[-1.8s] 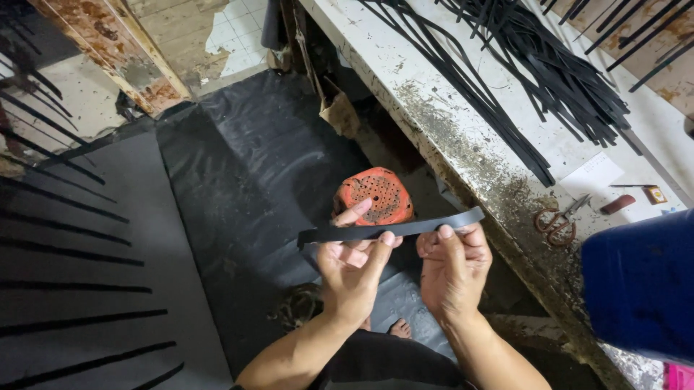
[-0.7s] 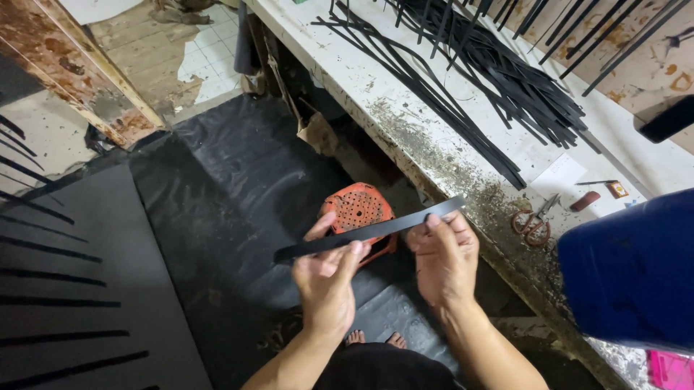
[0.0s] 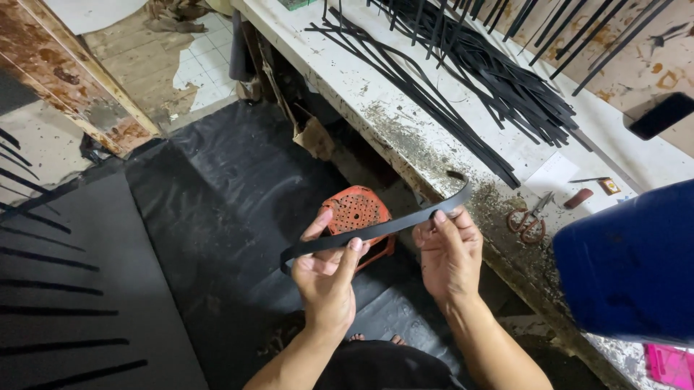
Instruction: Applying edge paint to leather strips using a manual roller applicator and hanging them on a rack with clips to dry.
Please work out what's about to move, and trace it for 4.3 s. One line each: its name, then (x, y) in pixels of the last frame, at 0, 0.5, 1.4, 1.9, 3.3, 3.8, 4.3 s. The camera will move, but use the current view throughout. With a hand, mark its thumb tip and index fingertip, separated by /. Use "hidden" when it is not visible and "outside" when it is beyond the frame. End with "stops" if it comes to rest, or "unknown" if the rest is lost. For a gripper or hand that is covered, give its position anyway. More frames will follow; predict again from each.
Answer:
black leather strip: (377, 230) (419, 213) (397, 175) (378, 113) outside outside outside
left hand: (358, 241)/(337, 217) (350, 243)/(326, 216) (319, 215)/(326, 225) (306, 159)/(311, 169) (330, 43)/(343, 55) outside unknown
right hand: (438, 217)/(446, 221) (492, 195)/(499, 196) (489, 145)/(501, 150) (452, 80)/(465, 79) outside outside unknown

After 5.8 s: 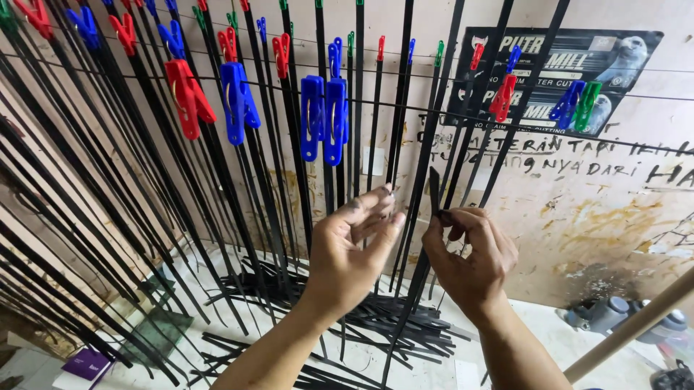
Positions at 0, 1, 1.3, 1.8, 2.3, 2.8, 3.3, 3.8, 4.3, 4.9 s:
black leather strip: (412, 295) (414, 308) (414, 303) (421, 296) (414, 291) (409, 257) (406, 245) (411, 234) (411, 230) (426, 235)
red plastic clip: (503, 97) (503, 97) (503, 97) (503, 97) (503, 97) (503, 97) (473, 79) (458, 76) (456, 80) (455, 83)
left hand: (402, 223)/(398, 202) (420, 213)/(406, 224) (416, 208)/(402, 230) (418, 194)/(400, 221) (418, 192)/(397, 219) (425, 178)/(396, 195) (433, 156)/(414, 169) (423, 136)/(414, 149) (442, 126)/(414, 134) (448, 118)/(424, 130)
right hand: (440, 216)/(443, 217) (423, 225)/(426, 236) (422, 224)/(424, 235) (427, 214)/(424, 227) (424, 216)/(422, 225) (485, 117)/(506, 99) (474, 101)/(482, 62) (474, 68)/(465, 62) (468, 74)/(458, 58) (464, 83)/(453, 61)

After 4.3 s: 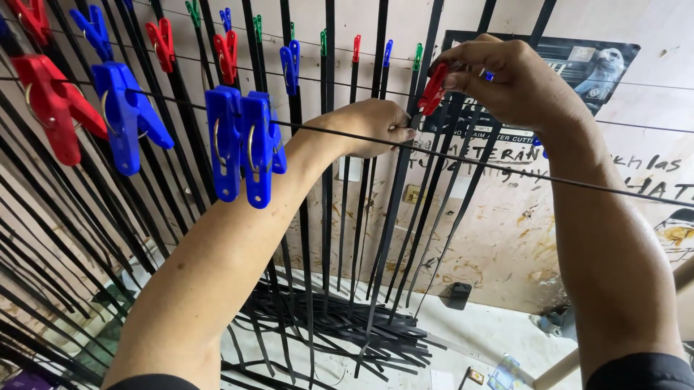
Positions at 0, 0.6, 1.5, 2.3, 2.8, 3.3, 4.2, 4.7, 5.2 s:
black leather strip: (384, 249) (399, 255) (369, 246) (350, 244) (341, 249) stops
red plastic clip: (433, 89) (432, 92) (394, 86) (356, 82) (348, 98) (348, 98) hidden hidden hidden
left hand: (418, 137)/(388, 144) (424, 128)/(398, 141) (370, 245)/(371, 271) (301, 288)/(344, 274) (261, 327)/(335, 283) outside outside outside outside/(212, 367)
right hand: (447, 81)/(436, 63) (442, 91)/(431, 66) (404, 76)/(398, 57) (380, 65)/(373, 53) unknown

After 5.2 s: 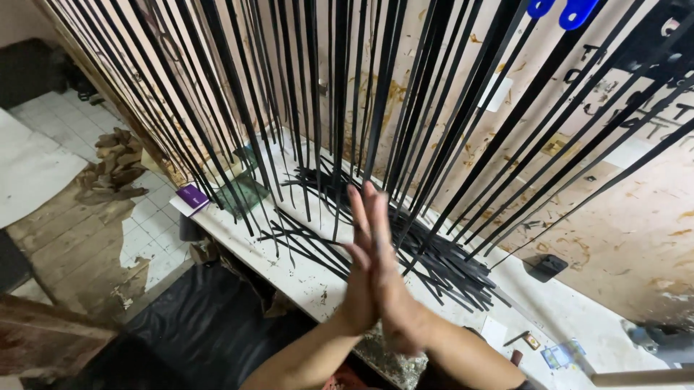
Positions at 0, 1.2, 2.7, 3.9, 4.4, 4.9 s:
left hand: (368, 262)/(382, 196) (353, 242)/(383, 224) (372, 342)/(375, 336) outside (450, 389)/(451, 387) (441, 363)/(443, 362)
right hand: (478, 243)/(415, 179) (361, 276)/(357, 224) (389, 343)/(393, 351) outside (459, 384)/(460, 383) (430, 338)/(432, 329)

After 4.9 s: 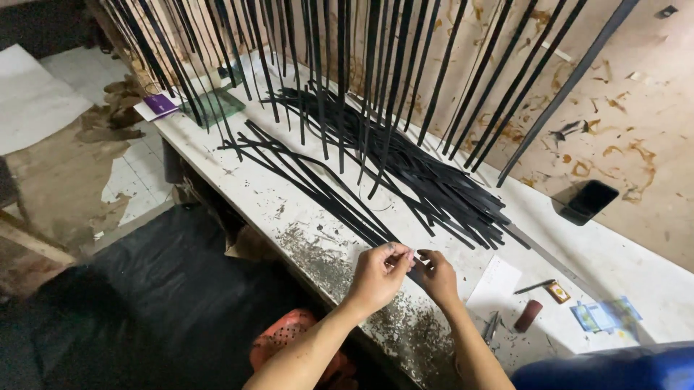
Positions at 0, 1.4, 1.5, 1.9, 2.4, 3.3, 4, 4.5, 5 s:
black leather strip: (331, 206) (342, 212) (343, 214) (370, 234) (522, 301) outside (554, 356) (548, 357) (550, 362)
left hand: (411, 255)/(415, 256) (428, 245)/(440, 231) (441, 259)/(454, 233) (474, 262)/(485, 265) (569, 297)/(591, 297) outside outside outside outside
right hand: (414, 262)/(418, 252) (451, 263)/(452, 252) (456, 257)/(459, 246) (533, 267)/(536, 269) (691, 367)/(666, 367) outside outside outside outside

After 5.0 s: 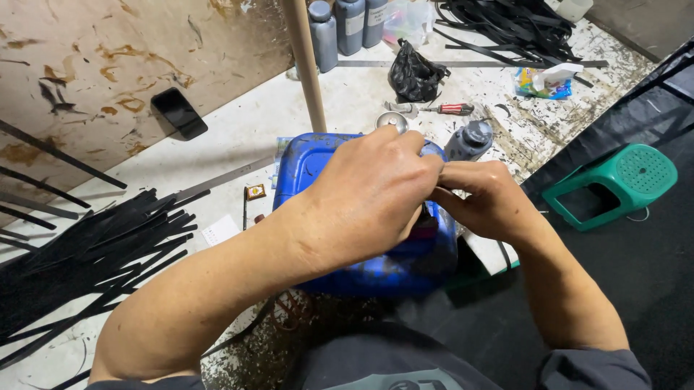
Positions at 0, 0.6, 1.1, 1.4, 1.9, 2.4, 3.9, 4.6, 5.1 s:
black leather strip: (264, 310) (359, 198) (258, 206) (263, 209) (283, 208) stops
left hand: (411, 189)/(415, 182) (358, 205)/(355, 192) (352, 201)/(351, 199) (363, 202)/(362, 202) (391, 202)/(392, 203) (396, 203)/(397, 208) stops
right hand: (426, 190)/(431, 192) (406, 193)/(400, 191) (404, 194)/(406, 196) (418, 197)/(421, 197) (445, 199)/(448, 197) (430, 195)/(438, 198) (445, 201)/(451, 202) (430, 202)/(435, 202) (425, 201)/(430, 203)

